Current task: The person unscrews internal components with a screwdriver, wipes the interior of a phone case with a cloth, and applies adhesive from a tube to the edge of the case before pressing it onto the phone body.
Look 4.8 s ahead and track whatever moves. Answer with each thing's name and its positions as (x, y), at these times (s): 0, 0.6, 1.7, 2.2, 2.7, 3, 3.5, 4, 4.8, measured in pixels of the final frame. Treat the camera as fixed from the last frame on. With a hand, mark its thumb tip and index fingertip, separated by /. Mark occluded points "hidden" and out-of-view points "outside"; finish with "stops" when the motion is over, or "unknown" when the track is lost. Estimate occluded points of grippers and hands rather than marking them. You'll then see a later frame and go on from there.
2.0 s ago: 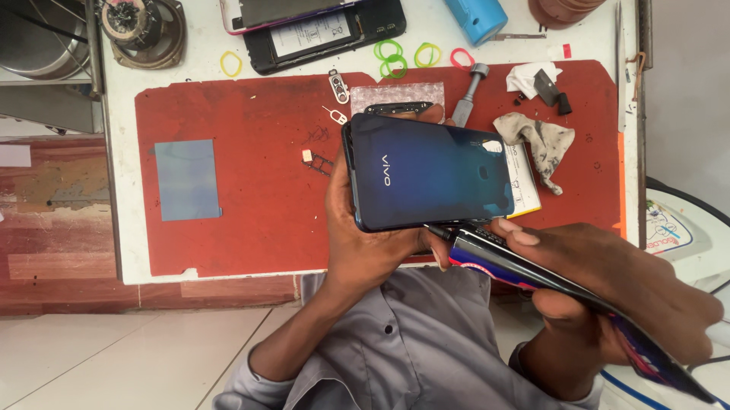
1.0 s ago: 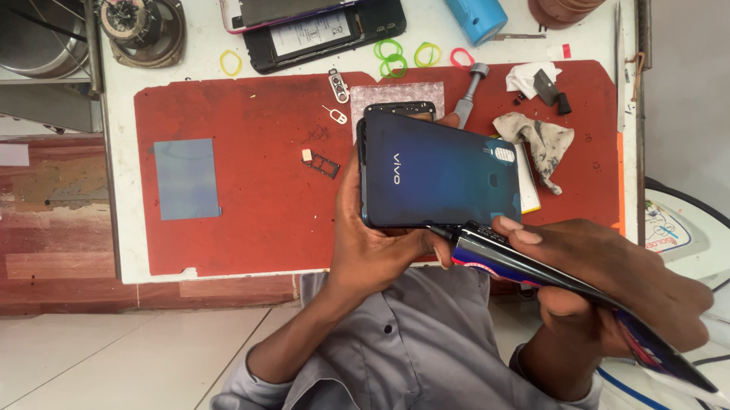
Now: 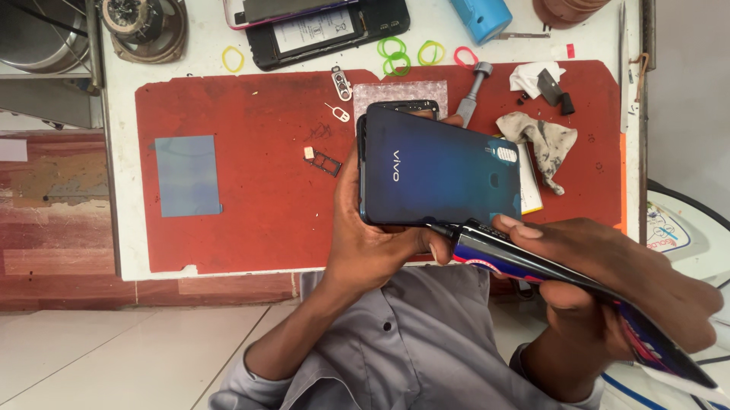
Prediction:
blue Vivo phone back cover: (439, 169) (428, 167) (415, 177) (412, 180) (314, 194) (311, 203) (372, 236) (403, 198) (420, 224)
blue and red adhesive tube: (579, 294) (596, 291) (601, 297) (614, 293) (632, 162) (599, 128) (578, 124) stops
left hand: (451, 231)/(411, 124) (428, 213)/(406, 129) (448, 230)/(401, 127) (449, 268)/(392, 121) (331, 282)/(285, 113) (340, 293)/(285, 134) (381, 301)/(340, 233) (288, 352)/(314, 171) (384, 226)/(382, 163)
right hand: (549, 295)/(532, 228) (567, 284)/(565, 237) (570, 308)/(569, 240) (579, 281)/(582, 215) (672, 146)/(653, 145) (591, 126)/(633, 120) (514, 237)/(468, 155) (477, 210)/(507, 130) (436, 217)/(461, 130)

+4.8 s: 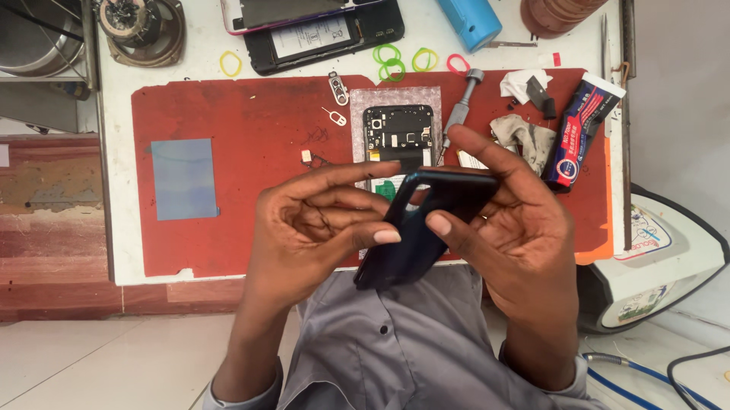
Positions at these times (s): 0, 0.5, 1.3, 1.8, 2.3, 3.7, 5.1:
blue Vivo phone back cover: (422, 225) (420, 230) (422, 233) (452, 214) (465, 211) (428, 171) (382, 221)
stained white cloth: (527, 138) (527, 138) (527, 138) (527, 138) (527, 138) (527, 138) (484, 153)
left hand: (386, 227)/(384, 166) (386, 215)/(380, 171) (394, 225)/(386, 178) (416, 255)/(413, 208) (420, 246)/(423, 217) (397, 211)/(394, 182) (396, 206)/(379, 152)
right hand: (438, 218)/(461, 135) (440, 210)/(455, 140) (449, 199)/(450, 158) (489, 167)/(489, 125) (503, 173)/(504, 136) (460, 210)/(479, 179) (515, 143)/(535, 129)

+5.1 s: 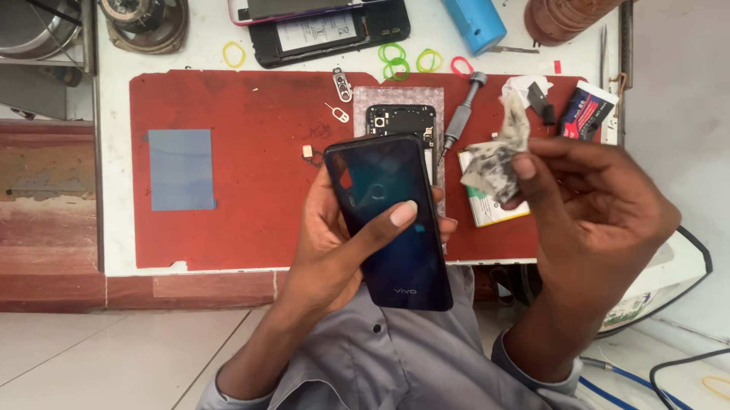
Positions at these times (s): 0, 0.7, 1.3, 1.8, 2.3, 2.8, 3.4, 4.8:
blue Vivo phone back cover: (390, 222) (397, 251) (391, 253) (409, 260) (417, 262) (419, 260) (439, 264) (431, 246)
stained white cloth: (498, 157) (469, 194) (458, 204) (477, 224) (485, 228) (489, 225) (532, 204) (576, 161)
reddish-brown plastic bottle: (567, 18) (567, 18) (638, 50) (617, 134) (631, 140) (632, 142) (676, 77) (566, 17)
left hand: (406, 207)/(388, 152) (409, 234)/(431, 194) (405, 248)/(429, 197) (427, 258)/(442, 214) (436, 259)/(450, 220) (438, 258)/(454, 218) (459, 264)/(474, 221) (445, 240)/(452, 194)
right hand: (524, 148)/(545, 136) (571, 148)/(591, 99) (556, 56)/outside (544, 102)/(603, 68) (538, 119)/(582, 98) (540, 122)/(583, 102) (563, 100)/(618, 66) (618, 150)/(614, 144)

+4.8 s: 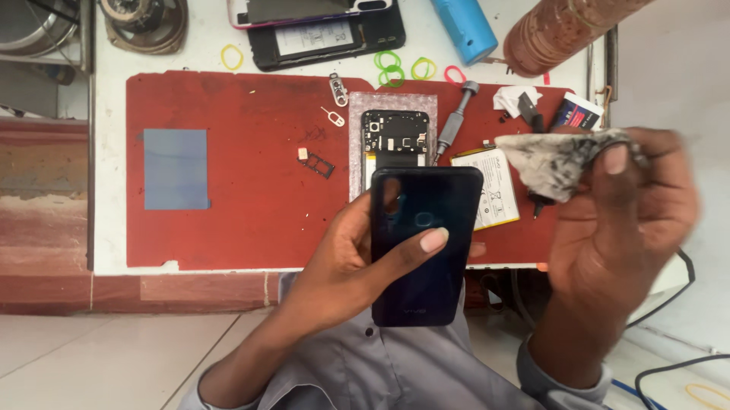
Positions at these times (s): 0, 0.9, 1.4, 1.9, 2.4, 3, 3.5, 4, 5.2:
blue Vivo phone back cover: (422, 246) (427, 248) (435, 249) (430, 249) (424, 255) (419, 242) (425, 241) (417, 234) (401, 234)
stained white cloth: (559, 162) (496, 144) (460, 163) (427, 206) (459, 187) (466, 209) (463, 225) (470, 227) (452, 271)
left hand: (435, 239)/(443, 196) (439, 240)/(440, 245) (446, 242)/(442, 253) (443, 246)/(437, 247) (435, 254)/(442, 256) (427, 240)/(438, 229) (429, 235)/(438, 222) (424, 236)/(436, 224) (409, 224)/(428, 200)
right hand: (599, 154)/(596, 149) (519, 120)/(521, 110) (490, 152)/(497, 132) (429, 193)/(427, 176) (476, 199)/(471, 177) (469, 190)/(491, 179) (467, 216)/(493, 207) (461, 234)/(487, 223) (456, 267)/(466, 246)

